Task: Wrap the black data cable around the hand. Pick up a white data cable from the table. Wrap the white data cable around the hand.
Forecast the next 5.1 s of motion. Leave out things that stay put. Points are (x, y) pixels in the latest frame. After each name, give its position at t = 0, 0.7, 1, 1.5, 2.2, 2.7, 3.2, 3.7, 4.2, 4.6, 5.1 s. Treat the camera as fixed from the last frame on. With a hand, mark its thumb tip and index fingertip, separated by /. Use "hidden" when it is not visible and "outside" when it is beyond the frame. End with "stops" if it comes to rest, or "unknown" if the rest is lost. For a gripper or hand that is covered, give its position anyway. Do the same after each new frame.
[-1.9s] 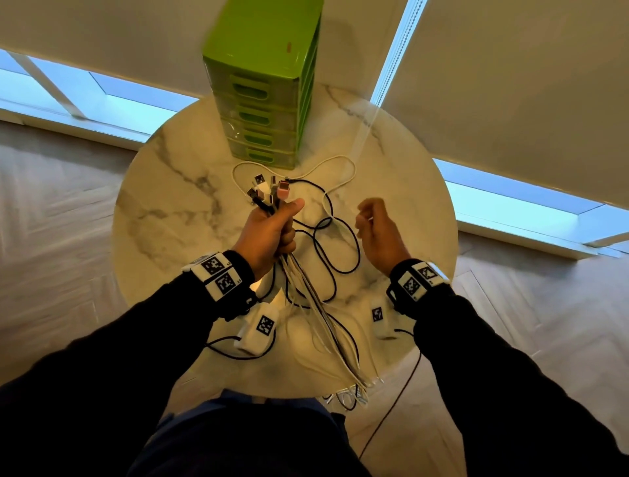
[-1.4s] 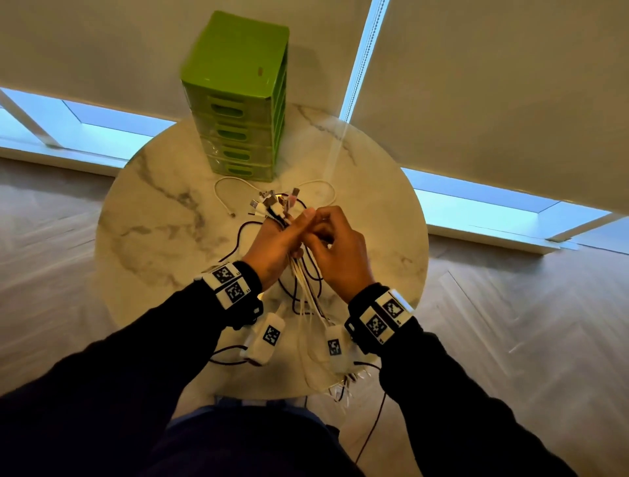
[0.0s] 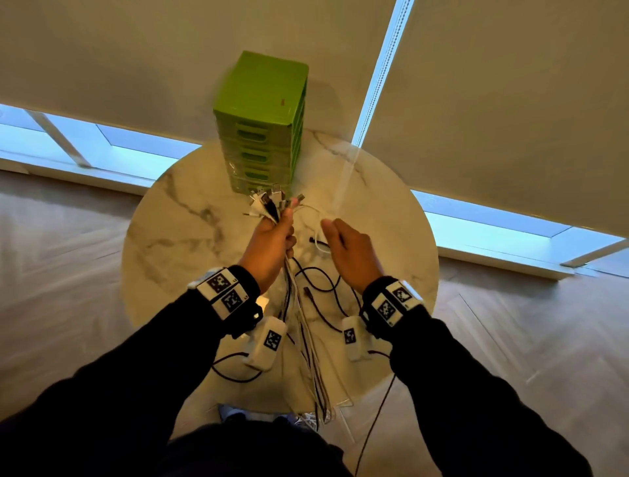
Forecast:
bundle of white and black data cables: (286, 256) (253, 220) (256, 239) (274, 251) (303, 244) (391, 270) (416, 301) (416, 299) (413, 291) (399, 286) (410, 313)
white data cable: (317, 224) (304, 257) (306, 238) (295, 219) (326, 236) (414, 273) (474, 338) (413, 317) (430, 291) (488, 328) hidden
left hand: (288, 209)/(300, 200) (242, 160)/(253, 171) (269, 189)/(273, 194) (277, 198)/(278, 213) (312, 195)/(311, 201) (426, 216)/(437, 199) (450, 251)/(451, 251) (443, 246)/(451, 262) (442, 245)/(458, 251) (424, 234)/(430, 249) (468, 273)/(466, 288)
right hand: (325, 223)/(329, 246) (338, 285)/(346, 304) (341, 227)/(347, 244) (289, 235)/(293, 253) (336, 268)/(333, 245) (425, 262)/(419, 260) (494, 366)/(485, 364) (398, 336)/(402, 310) (435, 299)/(433, 299) (482, 364)/(486, 366) (357, 347)/(359, 356)

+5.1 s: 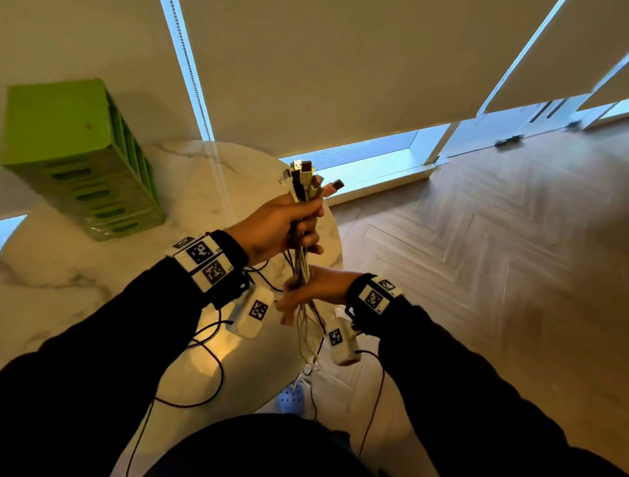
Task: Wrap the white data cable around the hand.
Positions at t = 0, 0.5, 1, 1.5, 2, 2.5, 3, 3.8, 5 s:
bundle of white and black data cables: (301, 256) (318, 218) (336, 245) (399, 253) (425, 252) (328, 256) (211, 259) (183, 306) (120, 289)
black data cable: (267, 275) (267, 275) (267, 275) (267, 275) (267, 275) (267, 275) (267, 275) (207, 274) (77, 302)
left hand: (320, 199)/(326, 211) (318, 167)/(317, 168) (360, 221)/(369, 214) (385, 319)/(375, 308) (406, 273)/(399, 267) (339, 202)/(355, 236) (172, 190)/(178, 209) (155, 250)/(160, 265) (50, 230)/(66, 248)
right hand: (279, 309)/(284, 315) (345, 269)/(362, 275) (308, 257)/(320, 226) (398, 228)/(412, 245) (432, 205)/(446, 217) (317, 318)/(324, 320) (264, 308)/(281, 310) (265, 290)/(266, 295) (229, 284)/(249, 296)

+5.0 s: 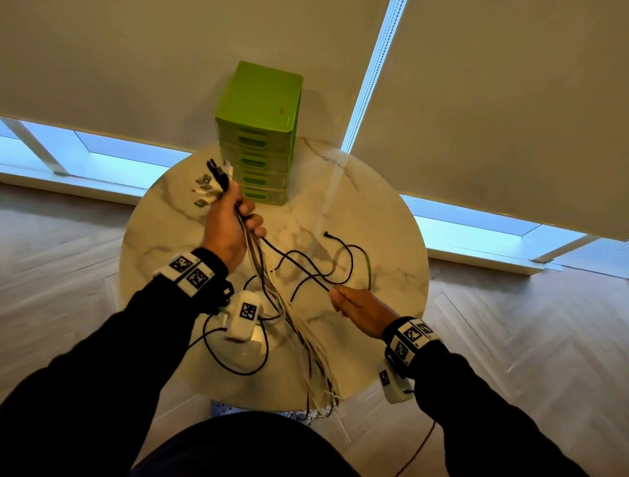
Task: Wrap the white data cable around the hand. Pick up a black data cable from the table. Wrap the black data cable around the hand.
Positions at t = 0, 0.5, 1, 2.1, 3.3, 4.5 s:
bundle of white and black data cables: (255, 251) (264, 256) (272, 254) (259, 258) (238, 259) (236, 247)
black data cable: (313, 275) (320, 211) (306, 249) (318, 204) (326, 228) (265, 245)
left hand: (235, 182)/(240, 201) (263, 193)/(272, 214) (270, 190)/(276, 208) (263, 193)/(268, 210) (241, 196)/(251, 212) (253, 177)/(264, 198)
right hand: (329, 290)/(338, 309) (327, 232)/(330, 247) (282, 259)/(289, 276) (274, 217)/(275, 217) (238, 227)/(234, 226) (254, 221)/(259, 227)

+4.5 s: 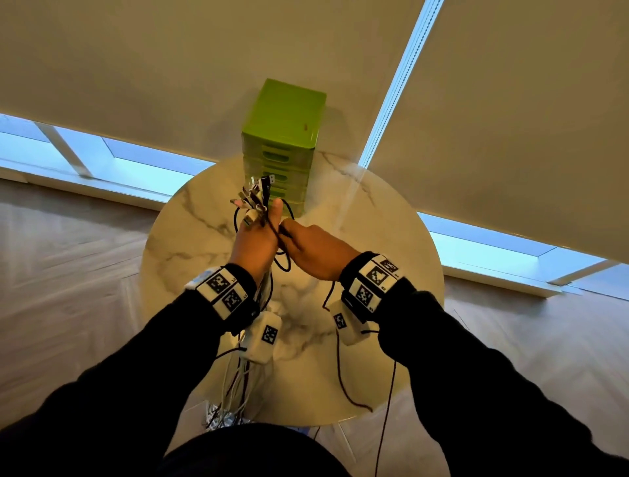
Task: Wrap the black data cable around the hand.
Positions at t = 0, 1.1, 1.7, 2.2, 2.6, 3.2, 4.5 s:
bundle of white and black data cables: (259, 261) (390, 312) (423, 327) (419, 320) (396, 306) (405, 306) (371, 293)
black data cable: (290, 261) (421, 328) (498, 344) (445, 331) (481, 307) (435, 300) (435, 284)
left hand: (281, 194)/(288, 213) (439, 274)/(422, 297) (457, 290)/(451, 294) (436, 279)/(440, 285) (423, 252)/(417, 267) (431, 250)/(427, 271) (389, 233)/(394, 253)
right hand: (278, 236)/(282, 241) (404, 369)/(396, 344) (509, 388)/(498, 395) (423, 360)/(435, 324) (504, 316)/(497, 330) (419, 318)/(417, 310) (440, 289)/(436, 296)

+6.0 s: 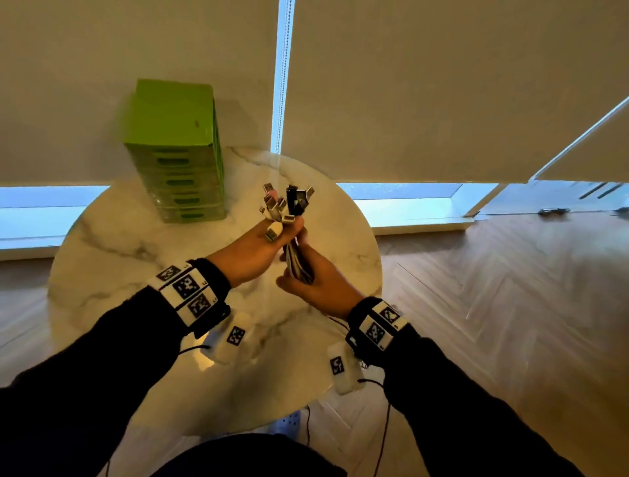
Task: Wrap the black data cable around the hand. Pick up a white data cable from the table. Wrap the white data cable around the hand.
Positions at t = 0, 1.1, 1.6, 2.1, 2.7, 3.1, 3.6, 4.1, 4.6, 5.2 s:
bundle of white and black data cables: (294, 254) (127, 277) (4, 245) (108, 271) (139, 256) (213, 254) (211, 270) (181, 276) (180, 247) (174, 252)
left hand: (304, 215)/(311, 233) (201, 305)/(200, 302) (34, 281)/(9, 300) (2, 338)/outside (144, 300)/(130, 245) (211, 298)/(199, 287) (173, 283)/(180, 282) (167, 252)/(164, 257) (162, 282)/(160, 287) (158, 234)/(178, 246)
right hand: (275, 278)/(280, 250) (49, 237)/(69, 228) outside (12, 198)/(20, 203) (117, 175)/(119, 184) (154, 185)/(153, 193) (153, 225)/(154, 240) (157, 303)/(153, 290) (170, 262)/(175, 256) (156, 275)/(159, 255)

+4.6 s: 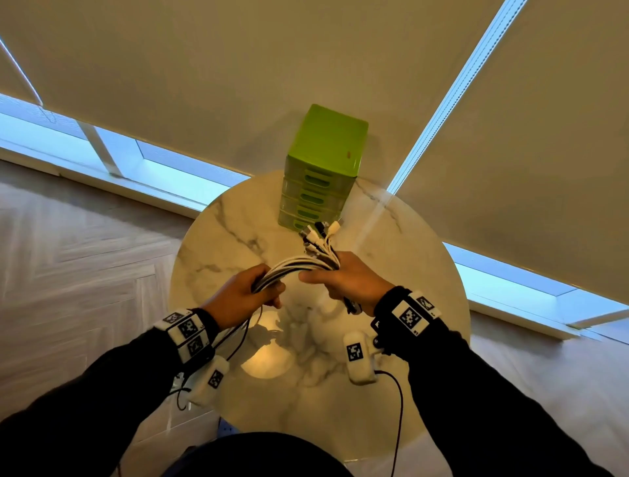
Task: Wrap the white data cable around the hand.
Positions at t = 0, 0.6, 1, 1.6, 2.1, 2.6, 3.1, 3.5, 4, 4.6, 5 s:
bundle of white and black data cables: (310, 264) (309, 269) (314, 275) (318, 278) (335, 264) (335, 259) (301, 285) (320, 265) (332, 269) (356, 263) (361, 260)
left hand: (282, 287)/(276, 289) (305, 249)/(316, 265) (305, 253)/(317, 252) (324, 238)/(330, 236) (325, 319)/(316, 317) (294, 348)/(289, 337) (290, 298)/(295, 285) (289, 279)/(279, 280) (307, 252)/(304, 249) (336, 267)/(333, 258) (329, 242)/(340, 236)
right hand: (301, 274)/(307, 272) (286, 282)/(293, 265) (294, 294)/(294, 303) (301, 283)/(294, 287) (329, 233)/(322, 245) (312, 257)/(321, 265) (288, 325)/(296, 314) (314, 290)/(309, 288) (304, 288)/(319, 293) (347, 285)/(357, 295) (335, 272)/(340, 268)

